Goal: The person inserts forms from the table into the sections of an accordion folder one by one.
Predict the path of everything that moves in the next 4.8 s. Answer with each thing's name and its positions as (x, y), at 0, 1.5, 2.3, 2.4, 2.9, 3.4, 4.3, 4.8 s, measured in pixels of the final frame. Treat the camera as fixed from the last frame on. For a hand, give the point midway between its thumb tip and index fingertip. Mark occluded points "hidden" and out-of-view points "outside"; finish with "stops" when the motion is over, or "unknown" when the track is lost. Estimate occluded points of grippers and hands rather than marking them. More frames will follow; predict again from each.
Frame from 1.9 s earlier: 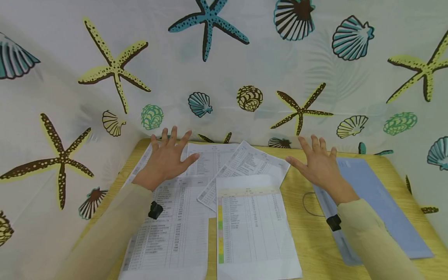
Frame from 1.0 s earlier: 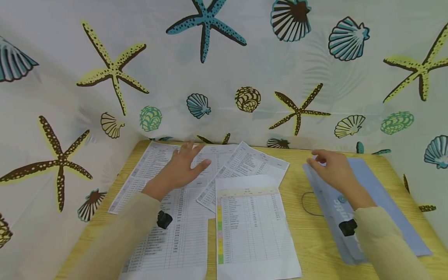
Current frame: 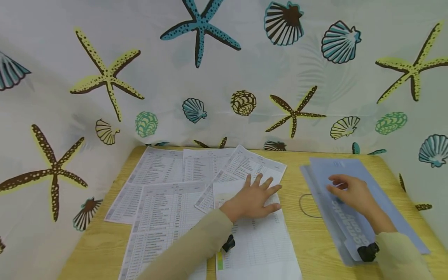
translucent blue accordion folder: (361, 207) (361, 207) (361, 203) (361, 204) (362, 204) (359, 205) (356, 205) (352, 203)
right hand: (305, 178) (301, 189) (303, 189) (303, 190) (304, 187) (312, 179) (318, 171) (329, 164)

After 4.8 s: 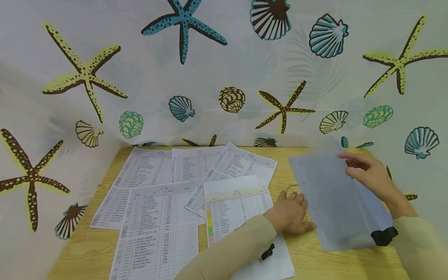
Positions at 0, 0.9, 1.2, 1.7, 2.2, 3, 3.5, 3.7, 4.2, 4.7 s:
form with colored stripes: (242, 217) (242, 217) (242, 217) (242, 217) (242, 217) (242, 217) (242, 217) (242, 217) (242, 217) (242, 231)

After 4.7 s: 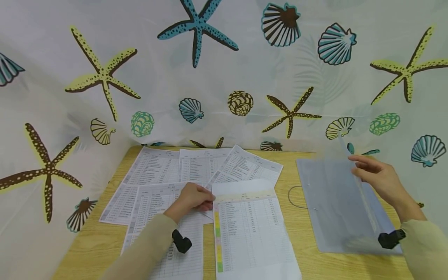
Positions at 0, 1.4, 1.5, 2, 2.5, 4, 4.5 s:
translucent blue accordion folder: (344, 204) (343, 204) (343, 204) (342, 204) (341, 203) (352, 204) (354, 205)
form with colored stripes: (252, 227) (250, 223) (250, 222) (254, 216) (267, 205) (300, 184) (306, 186)
left hand: (203, 192) (209, 191) (209, 190) (213, 186) (222, 177) (248, 159) (256, 158)
right hand: (326, 161) (323, 160) (323, 160) (322, 161) (319, 162) stops

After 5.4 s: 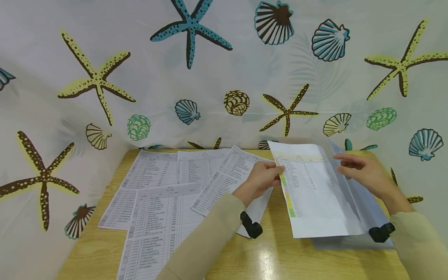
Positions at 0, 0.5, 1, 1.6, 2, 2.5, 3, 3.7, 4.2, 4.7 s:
form with colored stripes: (314, 190) (320, 186) (323, 185) (327, 187) (333, 189) (334, 188) (332, 185) (335, 188) stops
left hand: (267, 164) (272, 166) (275, 164) (278, 168) (283, 171) (288, 172) (285, 172) (290, 174) (293, 174) (294, 174)

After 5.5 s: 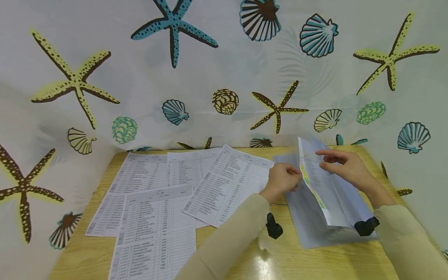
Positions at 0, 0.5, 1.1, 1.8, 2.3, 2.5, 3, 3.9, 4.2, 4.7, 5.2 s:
white printed form: (229, 187) (229, 187) (229, 187) (229, 187) (229, 187) (233, 190) (236, 190) (234, 186) (235, 185) (247, 189) (261, 189)
left hand: (281, 172) (262, 169) (226, 169) (194, 163) (195, 165) (197, 166) (200, 171) (196, 171) (197, 171) (208, 171) (219, 171)

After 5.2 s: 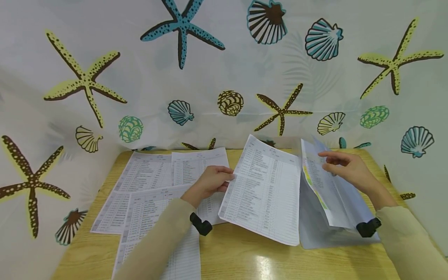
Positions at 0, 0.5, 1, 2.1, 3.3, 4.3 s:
white printed form: (265, 189) (273, 182) (284, 187) (292, 194) (299, 189) (305, 190)
left hand: (223, 171) (228, 169) (236, 171) (252, 178) (261, 173) (269, 172)

